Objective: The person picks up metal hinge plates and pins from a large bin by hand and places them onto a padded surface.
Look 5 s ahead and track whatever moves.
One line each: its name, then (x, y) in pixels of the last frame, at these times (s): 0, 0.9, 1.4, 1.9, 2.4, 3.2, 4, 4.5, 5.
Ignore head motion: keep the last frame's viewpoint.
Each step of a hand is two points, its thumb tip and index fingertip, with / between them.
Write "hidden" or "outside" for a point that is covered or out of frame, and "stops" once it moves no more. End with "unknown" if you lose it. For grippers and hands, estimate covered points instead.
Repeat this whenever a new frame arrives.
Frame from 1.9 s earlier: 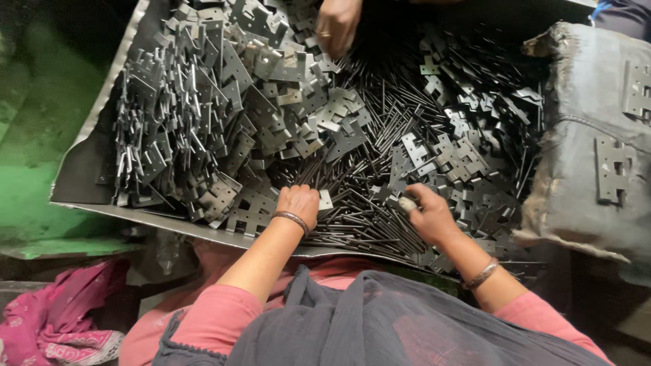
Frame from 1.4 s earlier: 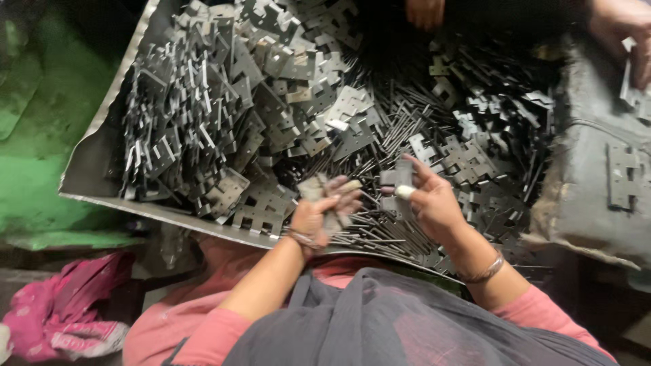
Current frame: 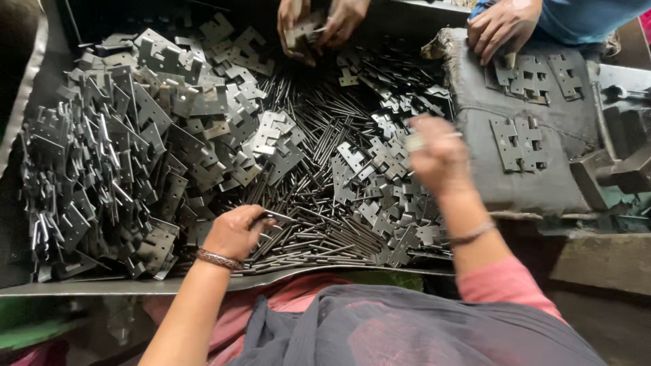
steel hinge plate: (262, 217) (179, 241) (209, 233) (162, 249) (192, 249) (266, 240) (583, 107) (558, 141) (558, 141)
narrow notched hinge plate: (342, 181) (342, 184) (309, 191) (277, 227) hidden hidden hidden hidden hidden
steel hinge plate: hidden (233, 226) (233, 226) (233, 226) (233, 226) (233, 226) (242, 222) (233, 225) (259, 236)
left hand: (264, 220)/(264, 211) (162, 219)/(195, 206) (209, 211)/(232, 202) (162, 228)/(170, 213) (191, 229)/(195, 218) (242, 219)/(276, 217) (244, 237)/(241, 215) (236, 221)/(227, 217) (247, 230)/(229, 203)
right hand: (423, 141)/(418, 135) (358, 177)/(350, 169) (326, 203)/(320, 188) (299, 224)/(288, 216) (301, 233)/(285, 223) (280, 256)/(280, 236) (576, 142)/(586, 122) (366, 157)/(370, 132) (363, 166)/(363, 143)

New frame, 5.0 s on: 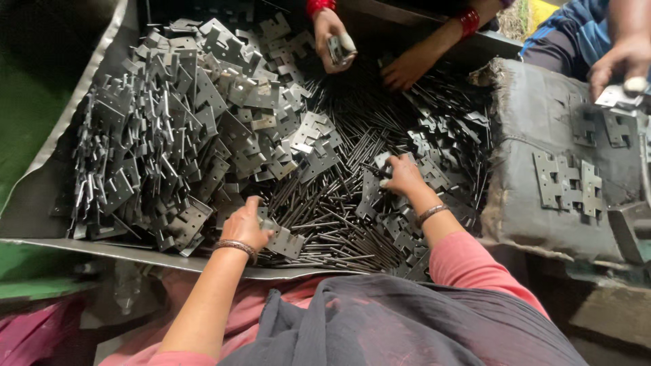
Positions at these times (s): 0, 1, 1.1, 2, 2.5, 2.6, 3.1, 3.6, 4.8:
steel hinge plate: (279, 236) (283, 211) (271, 204) (203, 232) (216, 238) (212, 239) (215, 239) (306, 216) (584, 186)
narrow notched hinge plate: (368, 195) (368, 195) (360, 193) (318, 224) (317, 219) (317, 215) (323, 205) (311, 211) hidden
steel hinge plate: hidden hidden hidden (273, 224) (273, 224) (273, 224) (273, 224) (273, 224) (289, 197)
left hand: (268, 229)/(255, 200) (272, 229)/(264, 221) (264, 218)/(257, 212) (212, 214)/(218, 198) (234, 220)/(237, 209) (228, 219)/(230, 208) (229, 220)/(231, 208) (292, 207)/(319, 205) (284, 213)/(287, 211)
right hand: (384, 184)/(387, 162) (344, 200)/(348, 176) (355, 219)/(367, 191) (338, 223)/(319, 207) (340, 221)/(319, 207) (341, 221)/(321, 208) (336, 213)/(325, 198) (322, 239)/(312, 218) (393, 228)/(397, 216)

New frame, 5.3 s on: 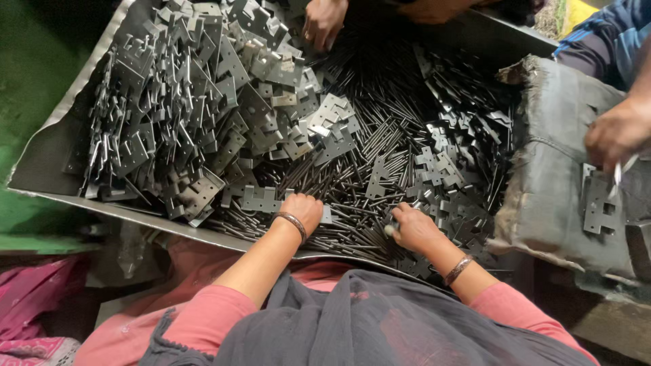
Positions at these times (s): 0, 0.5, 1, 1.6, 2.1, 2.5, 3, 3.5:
steel hinge plate: (313, 211) (286, 200) (327, 198) (602, 164) (603, 175) stops
narrow notched hinge plate: (397, 219) (425, 170) (329, 195) (606, 164) (606, 179) stops
steel hinge plate: (260, 199) (260, 199) (260, 199) (292, 192) (317, 186) (282, 216) (282, 175) (324, 190)
steel hinge pin: hidden hidden hidden hidden hidden hidden (420, 202) (368, 228)
left hand: (313, 212)/(312, 211) (305, 192)/(306, 176) (326, 184)/(351, 189) (280, 213)/(288, 197) (295, 190)/(291, 175) (278, 203)/(272, 197) (293, 197)/(300, 154) (295, 191)/(294, 188)
right hand: (392, 228)/(396, 214) (439, 157)/(432, 153) (351, 227)/(324, 199) (598, 179)/(618, 148) (449, 189)/(436, 173) (395, 218)/(381, 211) (427, 181)/(420, 172) (384, 221)/(373, 207)

